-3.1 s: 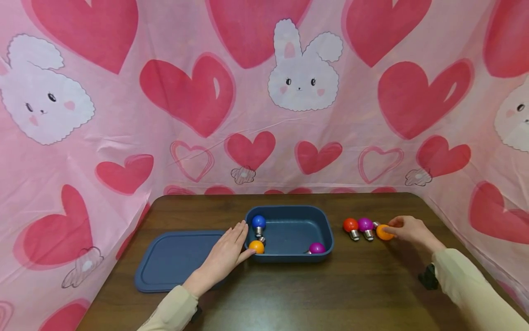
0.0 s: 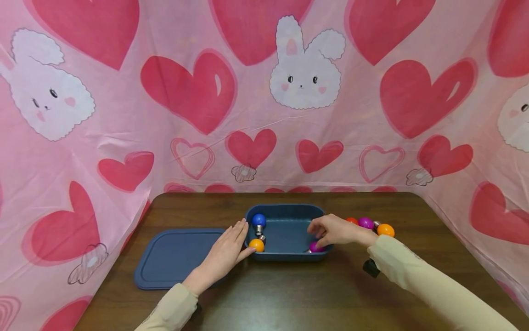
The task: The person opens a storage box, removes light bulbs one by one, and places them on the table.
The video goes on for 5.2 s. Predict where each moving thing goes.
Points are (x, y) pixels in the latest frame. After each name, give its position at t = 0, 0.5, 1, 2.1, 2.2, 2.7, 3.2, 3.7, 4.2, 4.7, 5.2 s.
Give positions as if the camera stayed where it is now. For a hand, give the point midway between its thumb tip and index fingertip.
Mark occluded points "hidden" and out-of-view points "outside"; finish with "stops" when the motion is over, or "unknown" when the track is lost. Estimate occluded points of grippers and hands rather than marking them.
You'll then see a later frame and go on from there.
purple light bulb: (315, 247) (314, 247) (312, 247) (306, 243) (306, 242) (306, 243) (305, 243) (306, 244) (305, 241) (318, 225) (343, 212)
right hand: (312, 242) (313, 247) (312, 249) (306, 245) (306, 244) (306, 245) (305, 245) (305, 246) (306, 244) (318, 227) (345, 214)

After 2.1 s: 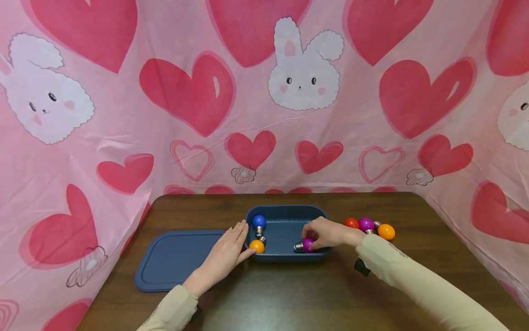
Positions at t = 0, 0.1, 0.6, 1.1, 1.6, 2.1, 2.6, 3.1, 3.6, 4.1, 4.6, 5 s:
purple light bulb: (306, 245) (306, 244) (306, 244) (305, 244) (305, 245) (305, 242) (317, 226) (343, 213) (374, 210) (393, 216) (401, 224) (403, 230)
right hand: (306, 247) (306, 245) (306, 246) (305, 246) (305, 247) (306, 245) (318, 228) (345, 215) (375, 211) (396, 217) (405, 224) (407, 230)

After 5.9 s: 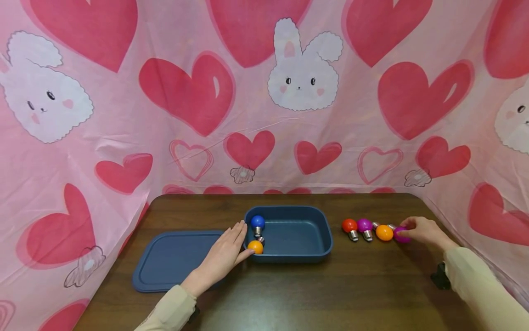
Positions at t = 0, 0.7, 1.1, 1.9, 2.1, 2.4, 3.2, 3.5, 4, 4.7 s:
right hand: (405, 232) (406, 231) (409, 231) (411, 229) (412, 228) (413, 228) (412, 229) (411, 230) (413, 229) (399, 219)

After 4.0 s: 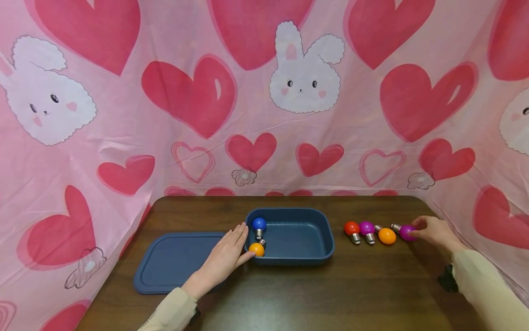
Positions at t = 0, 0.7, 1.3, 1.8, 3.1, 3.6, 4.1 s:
right hand: (416, 232) (402, 222) (355, 216) (313, 220) (265, 223) (262, 225) (257, 228)

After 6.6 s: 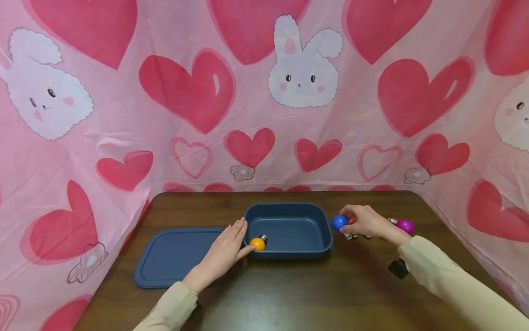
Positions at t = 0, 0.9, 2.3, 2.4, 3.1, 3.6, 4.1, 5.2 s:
blue light bulb: (341, 223) (365, 244) stops
right hand: (342, 227) (366, 246) (371, 246) (371, 244) (332, 226) (293, 231) (272, 239) (260, 246)

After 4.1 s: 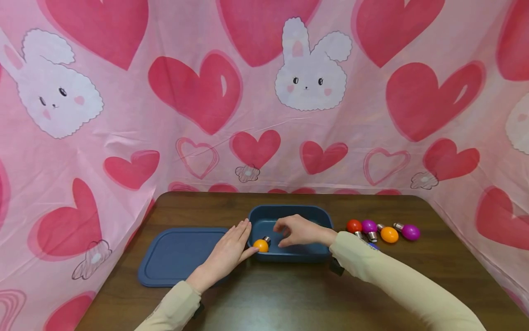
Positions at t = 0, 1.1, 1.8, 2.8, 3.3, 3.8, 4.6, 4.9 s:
orange light bulb: (261, 246) (259, 243) (259, 244) (296, 227) (326, 224) (357, 227) (384, 239) (388, 244)
right hand: (277, 241) (264, 248) (258, 248) (295, 230) (326, 225) (358, 229) (386, 242) (391, 246)

